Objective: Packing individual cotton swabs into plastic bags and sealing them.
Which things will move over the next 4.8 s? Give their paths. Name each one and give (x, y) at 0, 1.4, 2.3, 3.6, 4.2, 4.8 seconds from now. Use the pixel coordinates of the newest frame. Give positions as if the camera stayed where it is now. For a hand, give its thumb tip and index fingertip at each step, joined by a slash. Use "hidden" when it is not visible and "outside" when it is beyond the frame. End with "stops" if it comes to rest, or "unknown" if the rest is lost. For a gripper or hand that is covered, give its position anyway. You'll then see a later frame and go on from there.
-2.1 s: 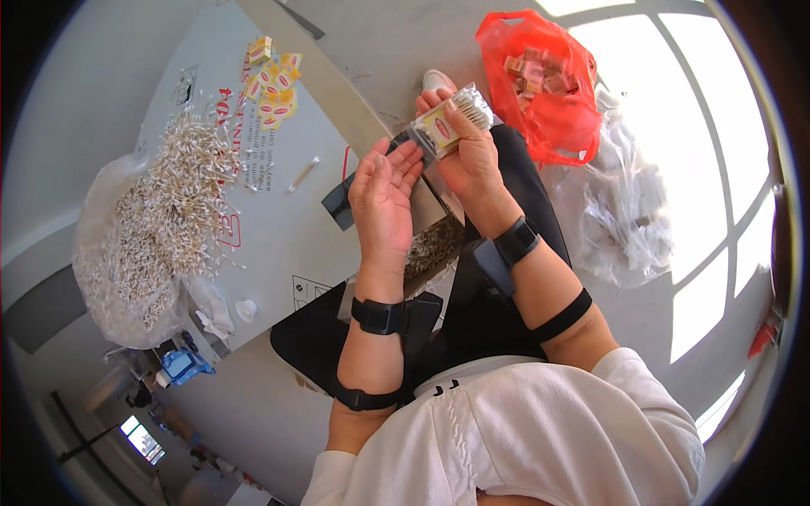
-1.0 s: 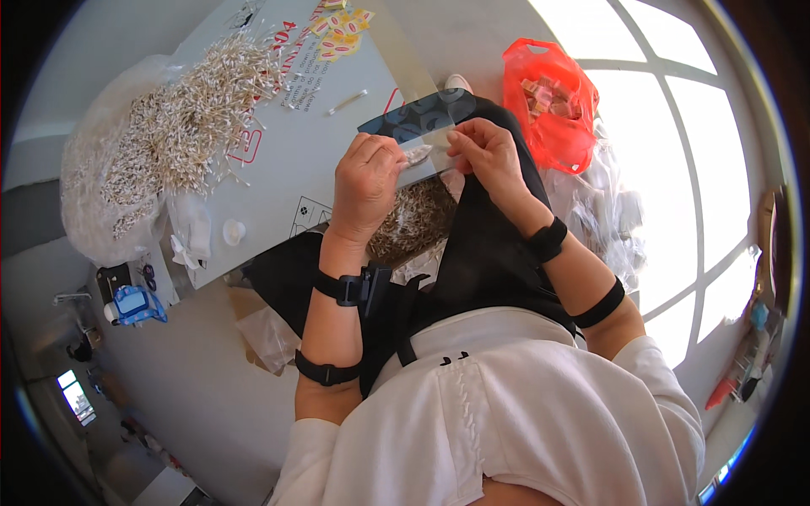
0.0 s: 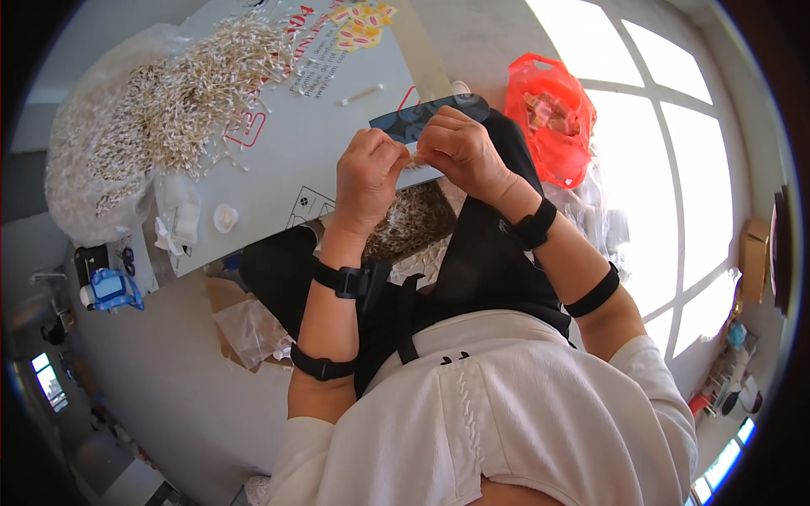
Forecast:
left hand: (403, 157)/(402, 150) (400, 166)/(391, 165) (418, 165)/(402, 163) (393, 162)/(387, 150) (394, 161)/(393, 158) (397, 162)/(394, 159)
right hand: (421, 158)/(430, 152) (431, 157)/(439, 151) (425, 163)/(431, 154) (426, 155)/(429, 149) (426, 157)/(429, 148) (449, 159)/(451, 144)

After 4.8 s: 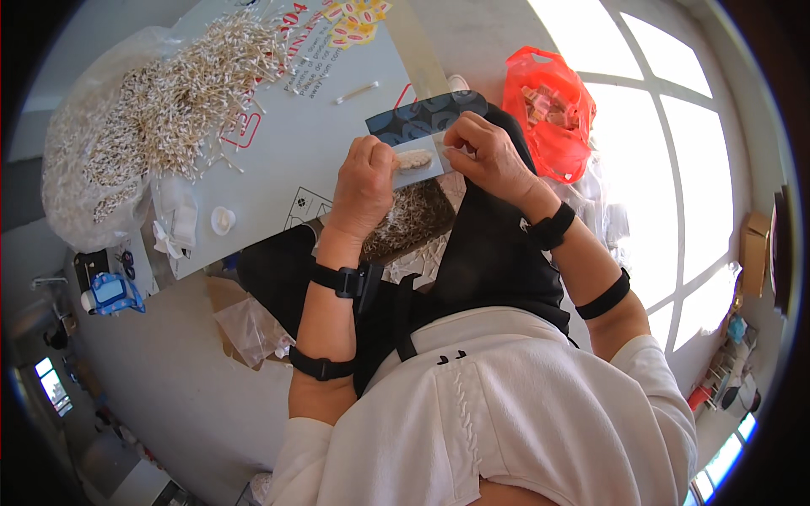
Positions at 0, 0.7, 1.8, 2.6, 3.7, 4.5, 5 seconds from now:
clear zip bag of cotton swabs with yellow label: (414, 159) (409, 164) (413, 162) (414, 158) (414, 164) (420, 160) (428, 202)
left hand: (393, 161)/(390, 159) (409, 157)/(409, 154) (410, 174)/(405, 155) (406, 160)/(404, 154) (398, 168)/(398, 160) (431, 178)/(414, 153) (437, 225)/(409, 184)
right hand: (446, 158)/(448, 142) (413, 160)/(412, 154) (427, 168)/(421, 152) (426, 157)/(422, 151) (430, 160)/(431, 157) (430, 174)/(425, 147) (443, 215)/(435, 181)

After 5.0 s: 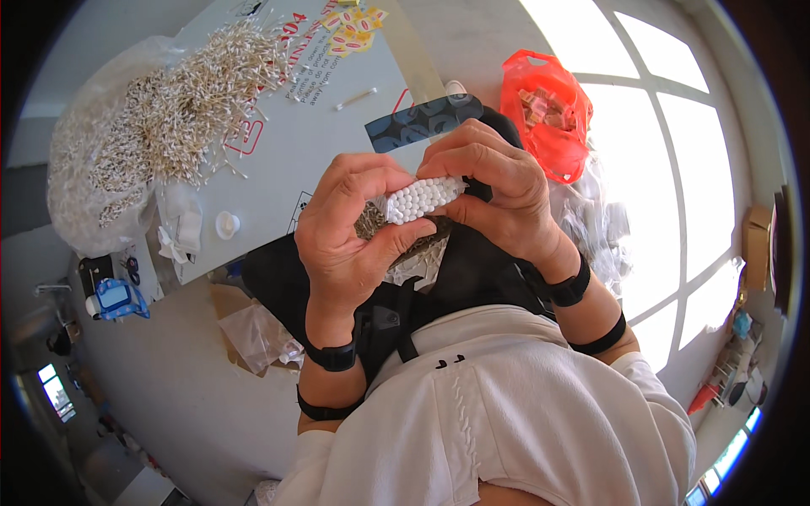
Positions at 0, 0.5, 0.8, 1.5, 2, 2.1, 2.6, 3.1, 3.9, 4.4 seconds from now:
left hand: (432, 220)/(404, 181) (431, 217)/(400, 190) (434, 212)/(407, 182) (440, 209)/(414, 171) (412, 193)/(401, 164) (418, 194)/(410, 173) (428, 193)/(421, 177) (432, 194)/(424, 182) (420, 195)/(413, 182) (424, 200)/(415, 180)
right hand: (439, 211)/(429, 178) (433, 216)/(429, 182) (430, 208)/(432, 179) (425, 208)/(429, 184) (430, 189)/(420, 166) (431, 182)/(418, 159) (424, 180)/(425, 165) (412, 188)/(421, 170) (429, 186)/(426, 170) (412, 209)/(417, 175)

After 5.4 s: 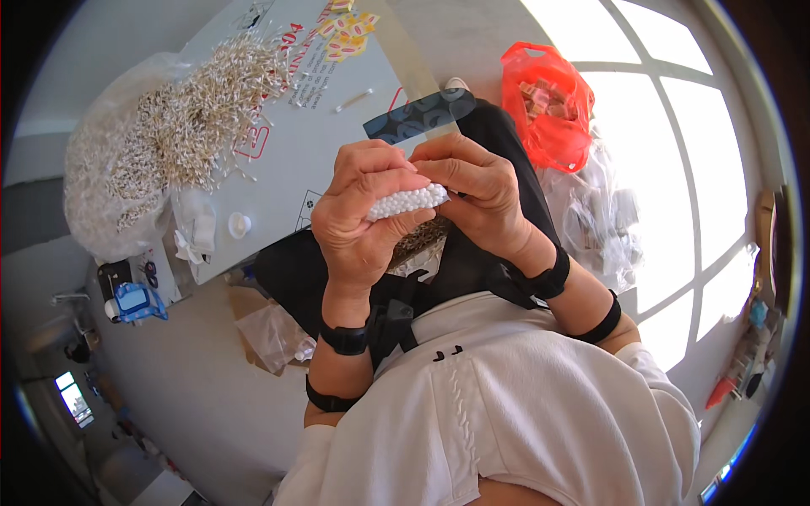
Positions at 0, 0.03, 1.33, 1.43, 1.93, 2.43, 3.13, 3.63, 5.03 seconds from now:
clear zip bag of cotton swabs with yellow label: (408, 201) (407, 201) (403, 156) (401, 155) (402, 168) (397, 177) (404, 158) (401, 170) (402, 159)
left hand: (437, 212)/(424, 180) (437, 211)/(424, 180) (410, 153)/(408, 146) (411, 154)/(407, 146) (409, 181)/(400, 156) (422, 187)/(410, 155) (337, 165)/(360, 147) (400, 188)/(383, 165) (411, 165)/(404, 153)
right hand: (426, 199)/(411, 174) (426, 198)/(412, 173) (407, 166)/(401, 147) (407, 165)/(401, 146) (412, 173)/(400, 154) (414, 176)/(400, 155) (430, 174)/(410, 146) (423, 179)/(415, 155) (413, 148)/(408, 149)

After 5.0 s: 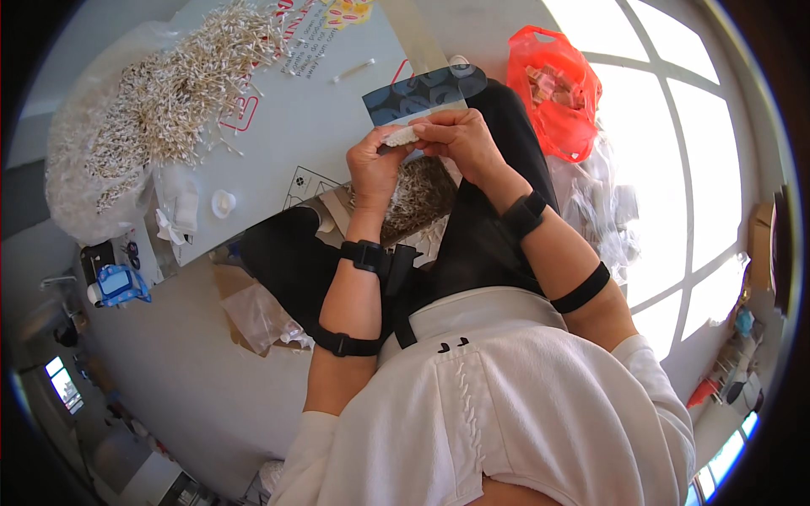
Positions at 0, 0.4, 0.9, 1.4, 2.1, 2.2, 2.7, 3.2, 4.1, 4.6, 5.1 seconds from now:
clear zip bag of cotton swabs with yellow label: (402, 137) (406, 142) (407, 144) (406, 147) (407, 142) (409, 137) (411, 135) (417, 144) (414, 159) (424, 171) (427, 162)
left hand: (412, 143)/(405, 130) (413, 148)/(407, 132) (412, 149)/(409, 132) (413, 148)/(408, 132) (409, 142)/(402, 122) (412, 145)/(403, 120) (408, 150)/(407, 127) (418, 153)/(410, 128) (416, 136)/(389, 113) (403, 132)/(406, 136) (420, 168)/(414, 151)
right hand: (416, 126)/(410, 126) (422, 143)/(416, 132) (426, 147)/(424, 143) (413, 142)/(416, 137) (437, 146)/(435, 141) (439, 146)/(437, 142) (444, 147)/(443, 135) (436, 153)/(427, 114) (421, 165)/(416, 173) (432, 147)/(424, 170) (439, 163)/(432, 146)

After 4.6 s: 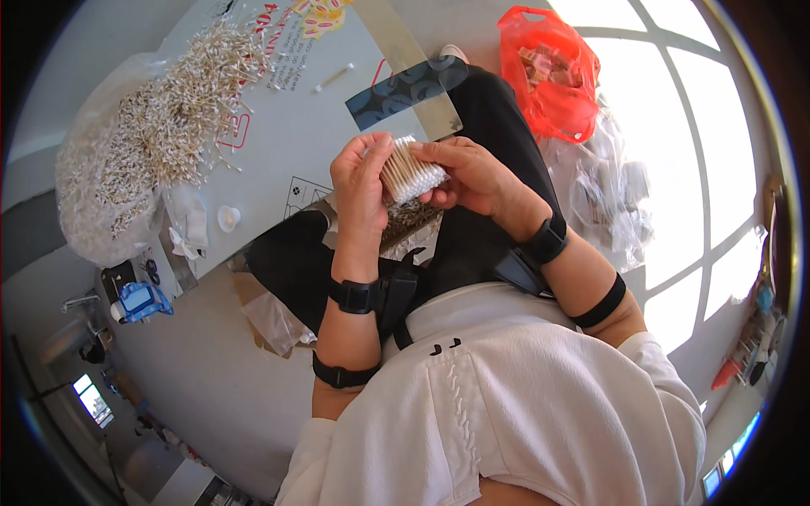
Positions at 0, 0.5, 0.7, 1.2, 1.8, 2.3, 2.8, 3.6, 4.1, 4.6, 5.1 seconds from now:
clear zip bag of cotton swabs with yellow label: (409, 171) (408, 163) (416, 158) (557, 57) hidden hidden hidden hidden hidden hidden hidden
small empty clear zip bag: hidden hidden hidden hidden hidden hidden (203, 216) (357, 210) (365, 197) (378, 194) (385, 167)
left hand: (384, 134)/(389, 137) (401, 169)/(393, 153) (407, 172)/(400, 155) (396, 164)/(392, 148) (224, 210)/(223, 211) (222, 224)/(215, 223) (216, 220)/(213, 224) (241, 216)/(237, 214) (235, 219)/(232, 216) (365, 194)/(367, 197) (400, 170)/(393, 181)
right hand: (413, 146)/(409, 170) (420, 162)/(411, 145) (429, 170)/(415, 142) (555, 66)/(550, 69) (451, 79)/(443, 77) (390, 140)/(387, 137) (379, 156)/(375, 155) (342, 191)/(337, 198) (354, 187)/(353, 182) (374, 182)/(370, 169) (398, 160)/(409, 165)

